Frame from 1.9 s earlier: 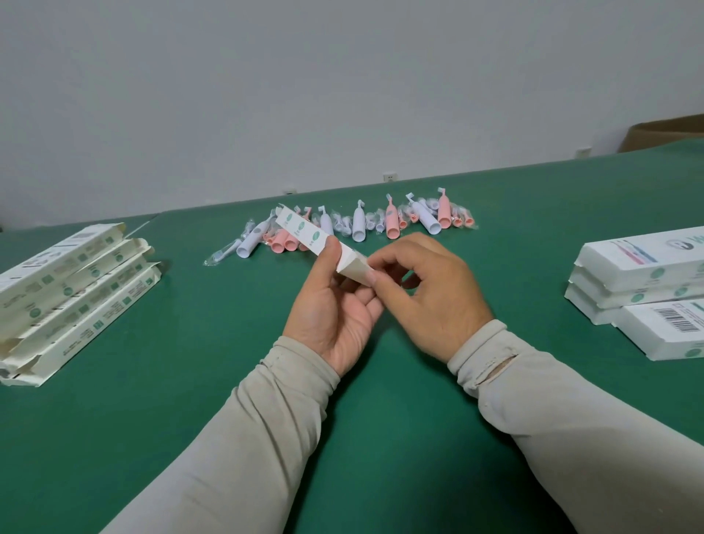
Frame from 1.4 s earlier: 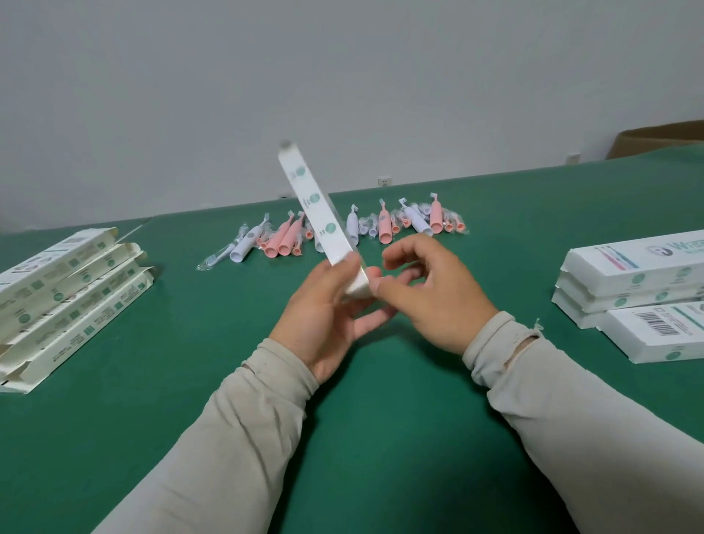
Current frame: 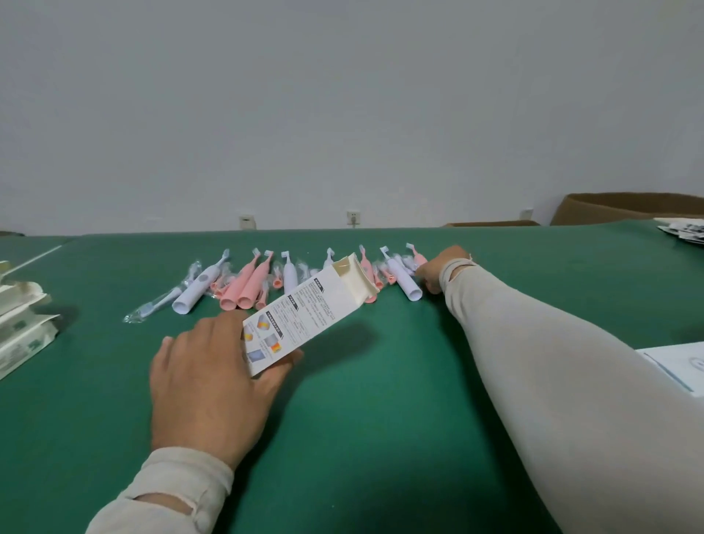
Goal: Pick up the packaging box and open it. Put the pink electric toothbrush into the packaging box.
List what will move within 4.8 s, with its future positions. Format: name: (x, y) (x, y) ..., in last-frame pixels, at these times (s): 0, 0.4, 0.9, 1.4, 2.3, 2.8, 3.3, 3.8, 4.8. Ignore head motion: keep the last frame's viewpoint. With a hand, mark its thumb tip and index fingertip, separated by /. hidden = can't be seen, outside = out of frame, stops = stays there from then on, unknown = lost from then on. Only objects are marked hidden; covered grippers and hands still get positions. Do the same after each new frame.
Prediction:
white toothbrush packaging box: (305, 314) (297, 305) (233, 285) (283, 312) (317, 354) stops
pink electric toothbrush: (419, 260) (470, 295) (383, 391) (444, 291) (525, 336) (480, 339) (435, 341) (415, 370) hidden
left hand: (298, 349)/(252, 344) (290, 347)/(244, 338) (259, 338)/(204, 336) (278, 362)/(225, 332) (306, 392)/(260, 357) (305, 396)/(261, 357) (313, 398)/(265, 357) (311, 396)/(265, 355) (305, 399)/(267, 353)
right hand: (420, 271)/(435, 280) (465, 326)/(481, 302) (390, 401)/(415, 416) (427, 318)/(421, 332) (438, 343)/(425, 328) (414, 351)/(410, 336) (475, 304)/(464, 309) (422, 349)/(419, 334) (439, 367)/(451, 383)

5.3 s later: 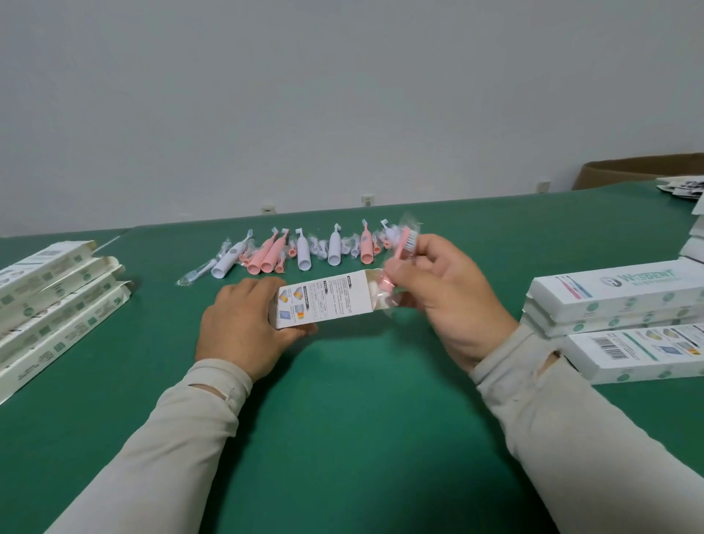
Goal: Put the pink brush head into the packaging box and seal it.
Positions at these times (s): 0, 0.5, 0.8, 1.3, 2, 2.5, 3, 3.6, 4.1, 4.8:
white toothbrush packaging box: (324, 299) (329, 301) (342, 303) (342, 303) (332, 293) (330, 296) (333, 298) (345, 308) (338, 302) (349, 311)
wrapped pink brush head: (397, 262) (399, 273) (413, 271) (415, 282) hidden hidden hidden hidden hidden hidden
wrapped pink brush head: (449, 340) (449, 340) (449, 340) (449, 340) (449, 340) (398, 256) (398, 278) (417, 288) (401, 284) hidden
left hand: (314, 323)/(285, 290) (318, 324)/(291, 288) (330, 325)/(301, 287) (331, 325)/(301, 289) (324, 320)/(291, 294) (321, 321)/(289, 293) (324, 322)/(292, 295) (335, 331)/(305, 294) (327, 328)/(300, 296) (339, 338)/(316, 300)
right hand: (384, 263)/(390, 258) (389, 277)/(402, 278) (401, 270)/(419, 270) (393, 274)/(411, 276) (455, 272)/(454, 274) (389, 269)/(401, 276) (394, 289)/(396, 285) (392, 286)/(393, 286) (405, 282)/(397, 275) (393, 289)/(408, 289)

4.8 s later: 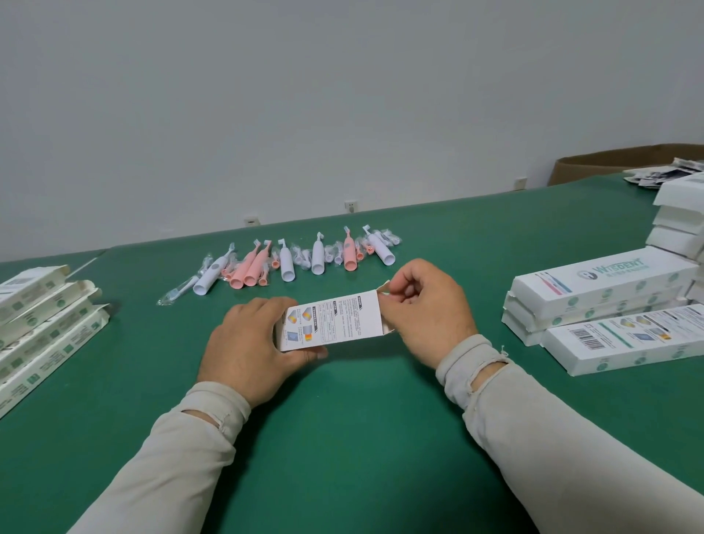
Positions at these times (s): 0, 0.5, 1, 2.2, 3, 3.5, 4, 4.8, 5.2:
white toothbrush packaging box: (332, 320) (322, 311) (322, 304) (321, 303) (366, 252) (601, 314) (580, 335) stops
white toothbrush packaging box: (26, 288) (26, 288) (26, 288) (26, 288) (26, 288) (26, 288) (26, 288) (26, 288) outside
left hand: (324, 348)/(299, 311) (316, 342)/(290, 312) (316, 338)/(287, 309) (310, 329)/(277, 300) (353, 310)/(335, 269) (639, 348)/(609, 311) (478, 272)/(464, 269) outside outside
right hand: (375, 295)/(389, 294) (372, 290)/(353, 279) (363, 293)/(358, 288) (361, 289)/(362, 297) (394, 324)/(389, 327) unknown

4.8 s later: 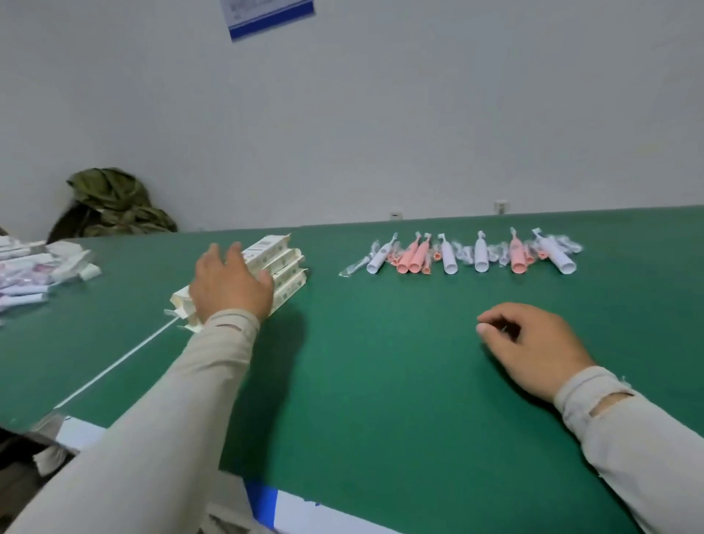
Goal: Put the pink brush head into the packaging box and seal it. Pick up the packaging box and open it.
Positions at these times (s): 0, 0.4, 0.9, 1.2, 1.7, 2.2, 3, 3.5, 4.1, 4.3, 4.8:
white toothbrush packaging box: (251, 259) (242, 260) (573, 248) (464, 307) (424, 299) (423, 281) (432, 285) (433, 280) (429, 288) (426, 284) (429, 251)
left hand: (262, 270)/(235, 250) (252, 271)/(225, 262) (553, 314)/(535, 273) (476, 268)/(498, 286) (423, 265)/(446, 280) (466, 263)/(476, 269) (453, 264)/(499, 291) (490, 270)/(502, 289) (460, 260)/(471, 280) (463, 261)/(476, 278) (506, 288)/(483, 293)
right hand: (478, 330)/(477, 331) (485, 321)/(484, 323) (550, 279)/(531, 274) (498, 300)/(476, 316) (502, 300)/(502, 316) (481, 318)/(493, 309) (486, 307)/(497, 315) (492, 312)/(507, 315) (492, 311)/(495, 296) (493, 308)/(488, 299) (518, 298)/(521, 294)

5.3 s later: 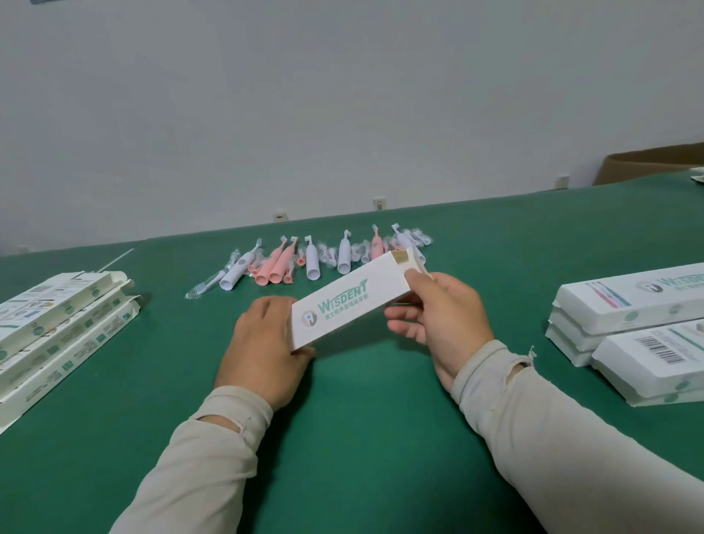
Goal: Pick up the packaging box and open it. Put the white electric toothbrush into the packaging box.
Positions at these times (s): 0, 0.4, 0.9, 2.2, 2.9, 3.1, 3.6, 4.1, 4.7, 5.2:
white toothbrush packaging box: (351, 298) (348, 291) (338, 295) (291, 262) (306, 311) (305, 310) (308, 307) (308, 306) (314, 311) (313, 313)
white electric toothbrush: (407, 244) (407, 244) (407, 244) (412, 284) (426, 288) (432, 258) (445, 257) (436, 257) (402, 282) (384, 298)
left hand: (316, 344)/(300, 305) (340, 314)/(303, 304) (322, 320)/(283, 320) (291, 291)/(262, 305) (271, 345)/(255, 301) (272, 340)/(256, 301) (278, 339)/(259, 300) (279, 338)/(260, 299) (286, 342)/(267, 299) (284, 343)/(266, 300)
right hand: (409, 270)/(397, 282) (403, 276)/(407, 261) (404, 276)/(388, 246) (409, 302)/(423, 284) (439, 252)/(436, 272) (456, 246)/(451, 242) (473, 249)/(468, 240) (466, 249)/(462, 238) (422, 278)/(413, 269) (403, 286)/(398, 275)

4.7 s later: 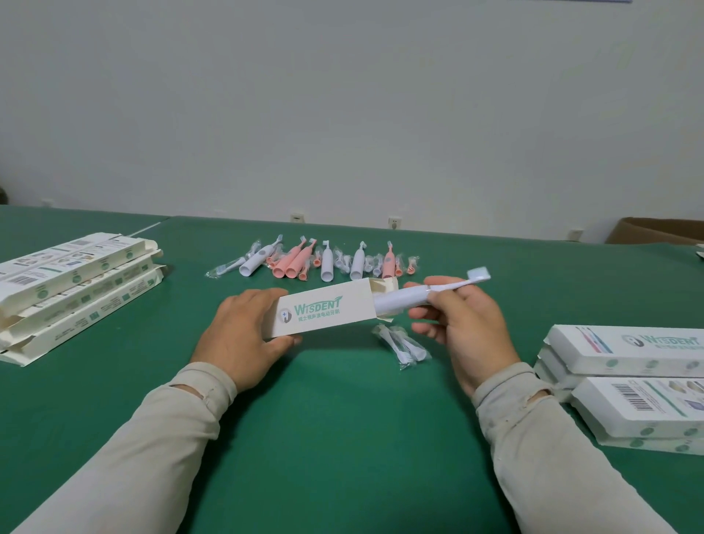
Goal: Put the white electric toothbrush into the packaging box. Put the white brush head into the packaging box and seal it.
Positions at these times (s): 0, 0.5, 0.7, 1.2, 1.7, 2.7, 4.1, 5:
white toothbrush packaging box: (324, 308) (323, 311) (324, 310) (327, 308) (330, 317) (322, 300) (333, 315) (337, 316)
white electric toothbrush: (409, 297) (390, 309) (390, 309) (384, 311) hidden hidden hidden hidden
wrapped white brush head: (412, 345) (412, 345) (412, 345) hidden hidden (418, 330) (405, 313) (412, 296)
left hand: (295, 332)/(285, 290) (293, 332)/(283, 290) (294, 333)/(283, 291) (298, 333)/(287, 290) (302, 339)/(294, 294) (295, 327)/(280, 296) (305, 338)/(300, 301) (310, 340)/(304, 302)
right hand: (429, 296)/(422, 286) (410, 300)/(409, 289) (402, 306)/(403, 295) (400, 307)/(392, 301) (384, 322)/(377, 324) (429, 333)/(422, 313) (408, 302)/(413, 296) (411, 292)/(425, 289)

